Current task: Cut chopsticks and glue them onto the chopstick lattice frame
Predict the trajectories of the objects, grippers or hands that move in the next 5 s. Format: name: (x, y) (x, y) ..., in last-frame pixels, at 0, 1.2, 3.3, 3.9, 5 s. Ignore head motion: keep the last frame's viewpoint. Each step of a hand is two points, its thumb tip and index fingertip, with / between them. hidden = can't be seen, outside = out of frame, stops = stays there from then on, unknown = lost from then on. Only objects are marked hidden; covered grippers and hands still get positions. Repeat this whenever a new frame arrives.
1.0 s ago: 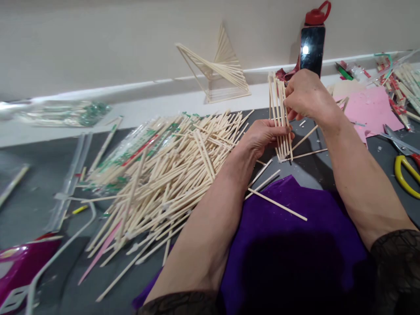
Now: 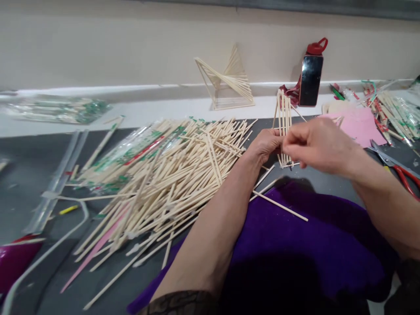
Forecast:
single wooden chopstick: hidden (284, 131) (273, 129) (269, 206) (283, 216)
right hand: (209, 150)/(206, 159) (207, 165)/(209, 168) (221, 169)/(219, 175) (223, 169)/(222, 170) (288, 168)/(285, 171)

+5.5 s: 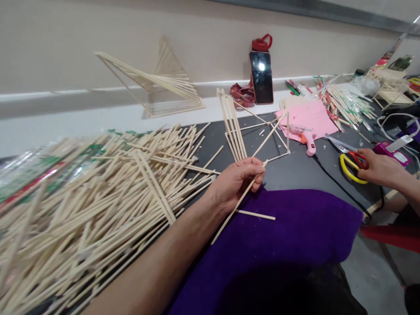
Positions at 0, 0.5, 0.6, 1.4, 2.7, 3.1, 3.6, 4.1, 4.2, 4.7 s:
yellow and red handled scissors: (350, 157) (385, 175) outside hidden (221, 161) hidden hidden hidden hidden hidden
single wooden chopstick: (240, 202) (241, 202) (243, 202) (215, 126) (228, 145) (229, 142) (227, 143) (232, 137) (231, 138) (235, 144)
left hand: (183, 174)/(177, 172) (184, 172)/(177, 172) (184, 170)/(178, 170) (129, 150)/(125, 147) (145, 163)/(146, 159) (156, 158)/(152, 158) (160, 160)/(146, 162) (155, 151)/(152, 156) (153, 152)/(154, 159) (161, 160)/(169, 162)
right hand: (273, 171)/(269, 157) (296, 189)/(287, 169) (287, 201)/(289, 169) (178, 192)/(176, 160) (185, 183)/(171, 166) (186, 180)/(173, 164) (192, 178)/(172, 162) (194, 173)/(180, 161) (194, 174)/(179, 161) (185, 180)/(177, 159)

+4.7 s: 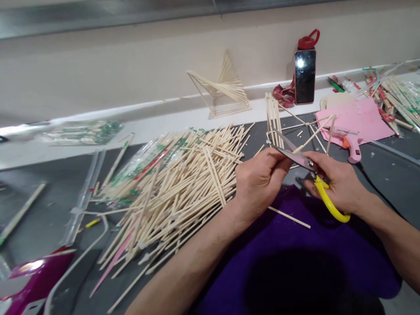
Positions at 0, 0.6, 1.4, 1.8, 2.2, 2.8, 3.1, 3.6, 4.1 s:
yellow and red handled scissors: (316, 176) (325, 178) (323, 174) (320, 173) (322, 177) (328, 175) (326, 173) (325, 176) (335, 178)
single wooden chopstick: (293, 153) (296, 152) (294, 149) (292, 143) (292, 146) (294, 148) (292, 145) (294, 145) (299, 154)
left hand: (203, 162)/(210, 164) (209, 164)/(203, 176) (206, 166)/(203, 167) (198, 156)/(202, 160) (199, 158)/(201, 165) (210, 163)/(204, 168) (200, 157)/(201, 159) (199, 157)/(201, 170) (213, 166)/(203, 182)
right hand: (222, 183)/(216, 161) (234, 180)/(220, 164) (236, 178)/(222, 163) (231, 180)/(218, 166) (232, 183)/(217, 170) (237, 179)/(220, 166) (235, 176)/(222, 165) (233, 180)/(220, 169) (238, 179)/(222, 169)

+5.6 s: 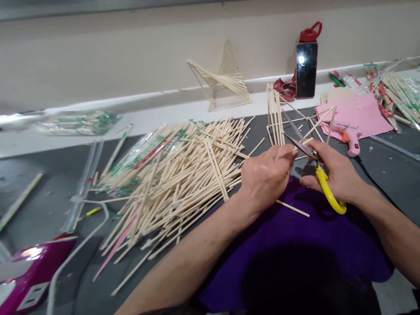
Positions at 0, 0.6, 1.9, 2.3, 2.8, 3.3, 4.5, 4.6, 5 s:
single wooden chopstick: (299, 147) (300, 147) (291, 146) (293, 146) (296, 150) (300, 148) (293, 143) (290, 141) (296, 145)
left hand: (210, 156)/(204, 158) (212, 157)/(209, 167) (204, 151)/(205, 151) (204, 152)/(206, 158) (213, 159)/(206, 168) (210, 155)/(209, 165) (205, 153)/(204, 163) (200, 149)/(202, 155) (204, 153)/(204, 154)
right hand: (216, 180)/(216, 148) (217, 180)/(214, 148) (217, 175)/(216, 150) (213, 179)/(213, 153) (219, 184)/(213, 154) (220, 181)/(215, 155) (220, 179)/(217, 156) (218, 176)/(217, 157) (215, 177)/(214, 153)

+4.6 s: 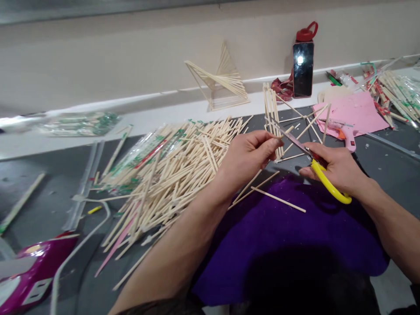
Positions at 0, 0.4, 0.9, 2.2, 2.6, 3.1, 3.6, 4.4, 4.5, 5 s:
yellow and red handled scissors: (313, 161) (311, 162) (312, 161) (329, 163) (327, 155) (325, 154) (340, 157) (347, 152) (343, 153) (312, 153)
single wooden chopstick: (282, 136) (289, 140) (288, 140) (303, 145) (302, 133) (302, 135) (311, 131) (318, 129) (313, 129) (286, 132)
left hand: (196, 146)/(198, 152) (200, 150)/(201, 151) (201, 150)/(204, 155) (214, 151)/(211, 160) (208, 151)/(207, 154) (200, 152)/(197, 156) (208, 150)/(208, 170) (205, 149)/(206, 154) (202, 149)/(204, 152) (197, 154)/(199, 158)

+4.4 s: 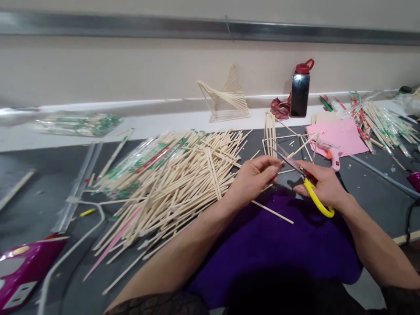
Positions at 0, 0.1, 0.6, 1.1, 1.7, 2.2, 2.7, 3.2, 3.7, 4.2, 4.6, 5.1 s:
yellow and red handled scissors: (306, 180) (303, 181) (281, 179) (285, 182) (289, 184) (285, 180) (280, 183) (288, 185) (288, 183) (288, 183) (288, 184) (291, 187)
single wooden chopstick: (283, 163) (280, 162) (264, 161) (269, 166) (266, 168) (266, 164) (264, 165) (267, 168) (268, 164) (273, 167) stops
left hand: (199, 169)/(200, 172) (197, 169)/(198, 171) (193, 171)/(193, 174) (197, 175)/(203, 181) (208, 176)/(202, 194) (199, 173)/(199, 178) (194, 171)/(193, 177) (207, 176)/(200, 193) (202, 172)/(201, 180) (198, 173)/(198, 175) (198, 173)/(200, 179) (206, 176)/(198, 186)
right hand: (209, 190)/(207, 168) (209, 190)/(207, 168) (205, 193)/(205, 170) (205, 196)/(204, 169) (211, 201)/(204, 172) (206, 193)/(206, 168) (202, 195)/(204, 168) (210, 202)/(204, 172) (207, 195)/(205, 170) (203, 195)/(205, 167) (205, 195)/(205, 168) (209, 203)/(203, 170)

